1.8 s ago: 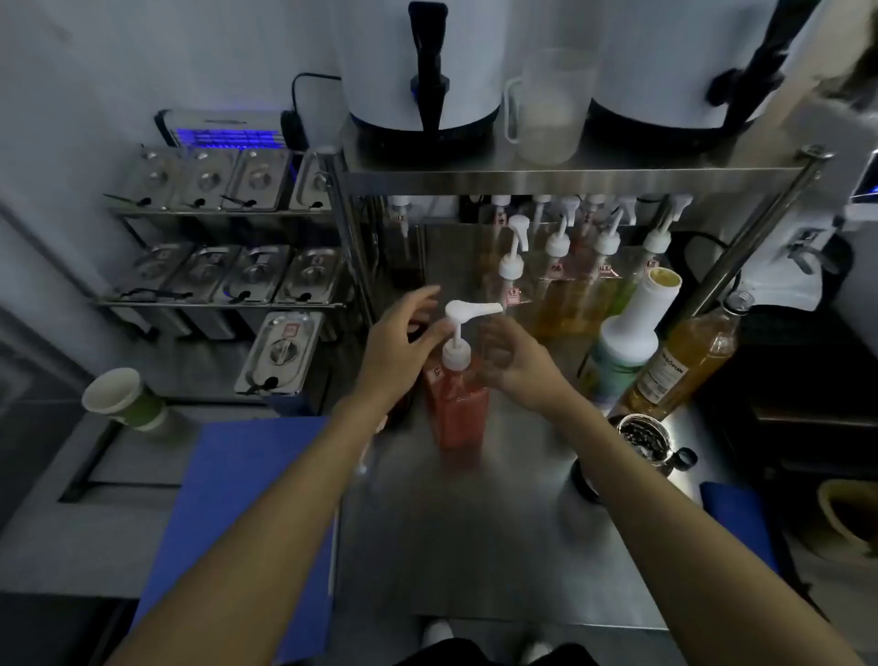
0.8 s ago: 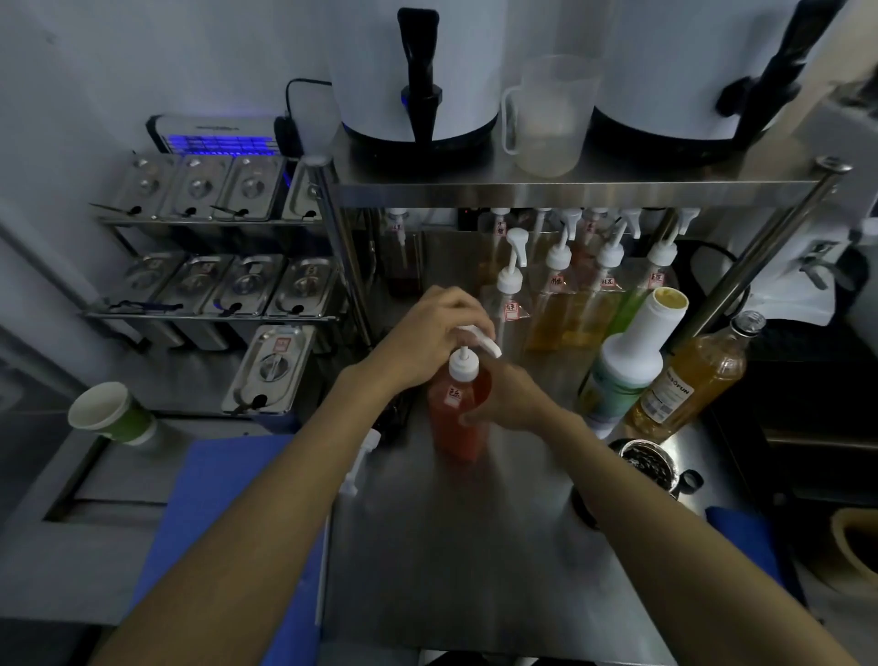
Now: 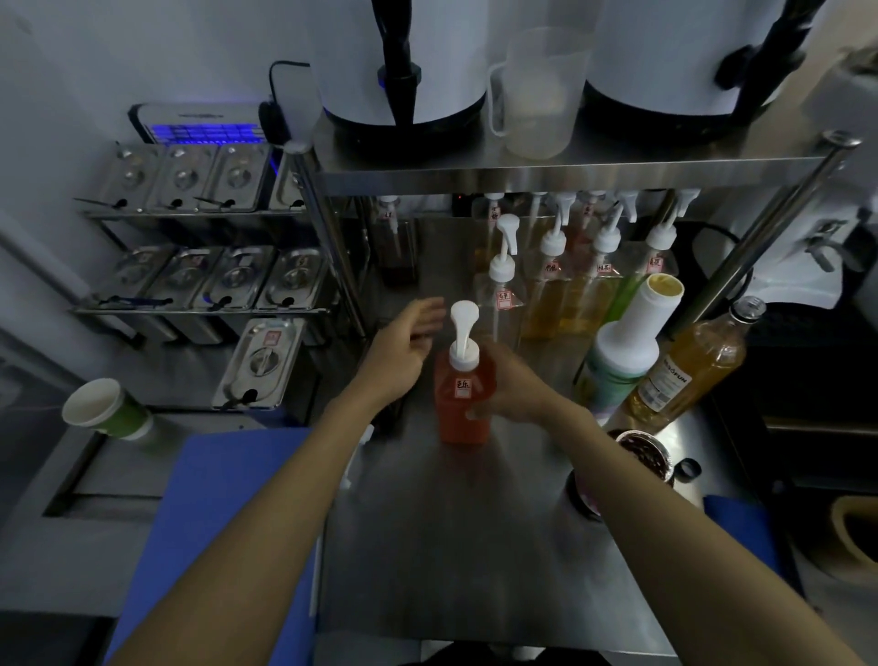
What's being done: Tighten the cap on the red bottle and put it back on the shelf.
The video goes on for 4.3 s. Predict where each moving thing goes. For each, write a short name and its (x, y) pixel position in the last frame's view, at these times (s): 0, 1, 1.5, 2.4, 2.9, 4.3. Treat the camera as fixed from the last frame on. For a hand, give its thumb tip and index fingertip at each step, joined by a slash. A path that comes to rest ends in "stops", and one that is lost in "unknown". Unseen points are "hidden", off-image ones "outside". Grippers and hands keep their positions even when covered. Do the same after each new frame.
red syrup pump bottle: (464, 397) (445, 359) (435, 318) (443, 314) (443, 312) (447, 289)
left hand: (422, 348)/(442, 304) (439, 385)/(430, 325) (429, 343)/(425, 292) (438, 332)/(429, 282) (447, 332)/(431, 278) (450, 308)/(433, 261)
right hand: (468, 414)/(471, 342) (453, 381)/(461, 328) (441, 335)/(453, 292) (461, 312)/(476, 304) (480, 330)/(535, 318) (495, 336)/(521, 334)

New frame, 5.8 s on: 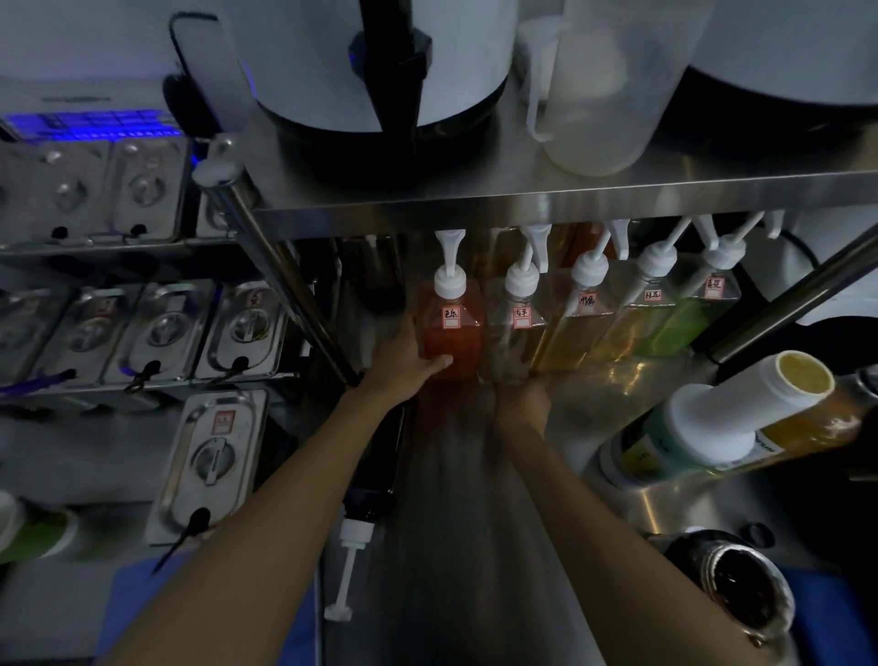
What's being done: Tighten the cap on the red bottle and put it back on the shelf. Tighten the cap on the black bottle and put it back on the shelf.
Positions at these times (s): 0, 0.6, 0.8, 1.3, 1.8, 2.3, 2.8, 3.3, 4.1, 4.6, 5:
black syrup pump bottle: (377, 463) (382, 430) (383, 428) (387, 427) (407, 449) (408, 443) (408, 453) (408, 454) (410, 440) (411, 433) (408, 420)
left hand: (454, 358)/(427, 305) (348, 436)/(335, 425) (357, 449)/(358, 445) (358, 449)/(373, 449) (365, 431)/(381, 431) (369, 431)/(384, 420) (370, 442)/(375, 397) (381, 455)/(373, 399) (382, 458)/(374, 396) (392, 482)/(379, 414) (386, 457)/(385, 428)
right hand: (506, 384)/(528, 378) (399, 454)/(408, 465) (385, 465)/(393, 470) (393, 459)/(394, 453) (426, 426)/(420, 431) (429, 428)/(425, 439) (391, 378)/(364, 352) (343, 374)/(385, 365) (385, 326)/(423, 372) (420, 481)/(433, 407) (415, 462)/(425, 393)

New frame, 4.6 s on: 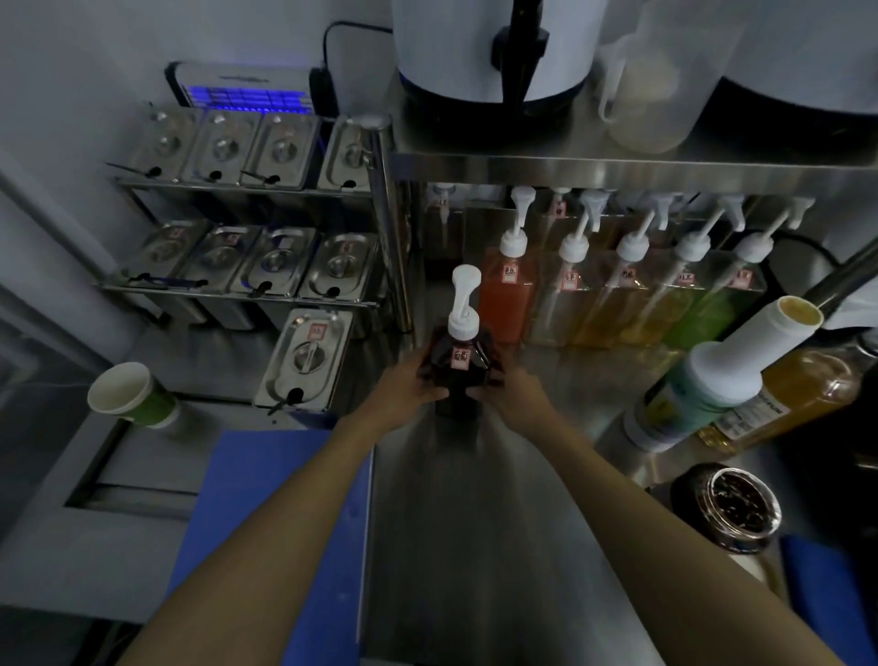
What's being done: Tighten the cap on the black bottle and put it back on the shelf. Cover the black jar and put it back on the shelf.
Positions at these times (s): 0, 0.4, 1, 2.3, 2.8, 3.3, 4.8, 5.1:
black syrup pump bottle: (460, 373) (458, 361) (443, 306) (445, 299) (449, 292) (451, 290) (457, 304) (457, 304)
left hand: (447, 394)/(442, 341) (442, 378)/(442, 357) (427, 326)/(427, 306) (435, 325)/(428, 308) (439, 319)/(430, 309) (442, 318)/(429, 303) (663, 580)/(642, 574) (687, 587)/(666, 581)
right hand: (470, 395)/(486, 341) (467, 382)/(481, 329) (455, 318)/(465, 291) (456, 325)/(461, 338) (457, 317)/(463, 328) (460, 321)/(467, 331) (731, 629)/(705, 606) (770, 633)/(771, 606)

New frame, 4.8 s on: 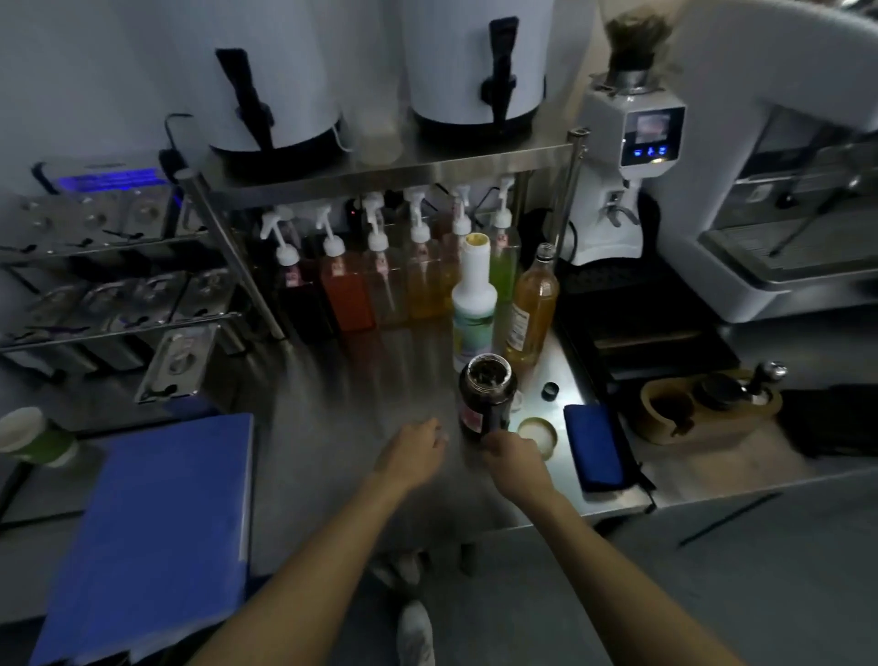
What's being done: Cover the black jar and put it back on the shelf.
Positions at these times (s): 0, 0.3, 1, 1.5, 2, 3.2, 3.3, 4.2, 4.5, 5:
gold jar lid: (536, 438) (536, 438) (525, 433) (537, 380) (490, 352) (476, 366) (475, 364) (475, 368) (473, 363) (478, 371)
left hand: (443, 434)/(437, 439) (474, 443)/(467, 447) (451, 433)/(444, 420) (481, 419)/(446, 378) (493, 412)/(478, 358) (488, 411)/(473, 364) (488, 411)/(475, 368) (488, 408)/(472, 365) (486, 410)/(472, 381) (489, 408)/(473, 363)
right hand: (490, 452)/(480, 447) (527, 454)/(534, 441) (522, 445)/(514, 420) (524, 382)/(538, 356) (477, 377)/(507, 355) (459, 373)/(483, 347) (455, 368)/(488, 349) (471, 383)/(475, 354) (453, 362)/(496, 359) (492, 384)/(464, 354)

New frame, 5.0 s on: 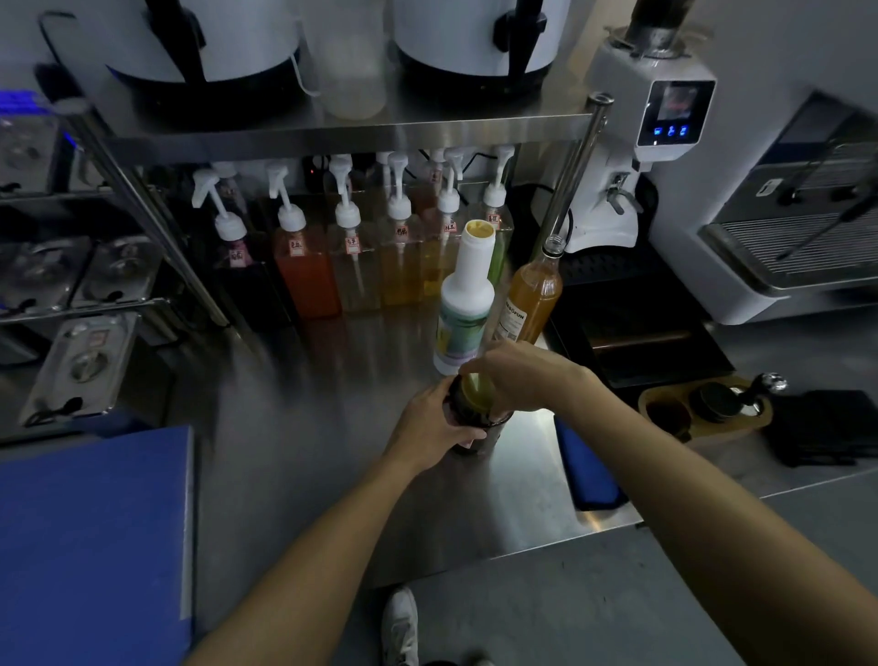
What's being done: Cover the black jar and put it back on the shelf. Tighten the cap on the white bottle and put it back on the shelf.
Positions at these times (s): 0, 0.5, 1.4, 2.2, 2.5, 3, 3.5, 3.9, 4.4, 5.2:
black jar: (472, 415) (473, 415) (479, 410) (406, 418) (327, 395) (265, 348) (257, 332) stops
gold jar lid: (477, 389) (479, 388) (487, 387) (408, 395) (316, 366) (246, 319) (241, 307) (237, 299) stops
left hand: (489, 432)/(467, 374) (487, 434)/(470, 374) (479, 447)/(468, 384) (404, 473)/(390, 415) (328, 443)/(307, 387) (258, 386)/(246, 344) (249, 368)/(238, 328) (250, 364)/(242, 320) (267, 375)/(262, 381) (460, 405)/(456, 406)
right hand: (493, 404)/(460, 366) (480, 412)/(476, 368) (481, 447)/(495, 386) (420, 467)/(419, 397) (338, 436)/(338, 369) (267, 378)/(278, 322) (262, 365)/(274, 318) (243, 350)/(270, 310) (294, 374)/(304, 346) (505, 410)/(496, 382)

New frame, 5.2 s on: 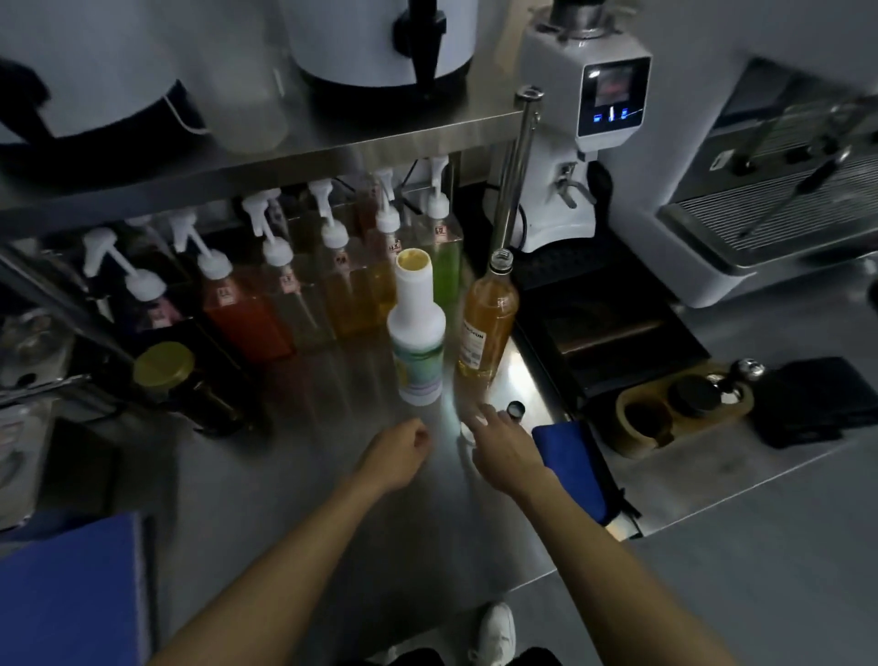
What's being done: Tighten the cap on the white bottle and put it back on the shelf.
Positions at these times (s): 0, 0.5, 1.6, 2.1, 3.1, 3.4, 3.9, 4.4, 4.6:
white bottle cap: (469, 430) (467, 433) (418, 256) stops
left hand: (428, 441)/(425, 442) (405, 444)/(400, 450) (429, 306)/(415, 282) (428, 309)/(418, 278) (428, 311)/(416, 271) stops
right hand: (477, 440)/(464, 410) (480, 441)/(466, 430) (410, 276)/(392, 235) (407, 274)/(389, 248) (391, 272)/(395, 247) (370, 261)/(395, 225) (391, 245)/(406, 231) (388, 263)/(407, 241) (385, 265)/(392, 228)

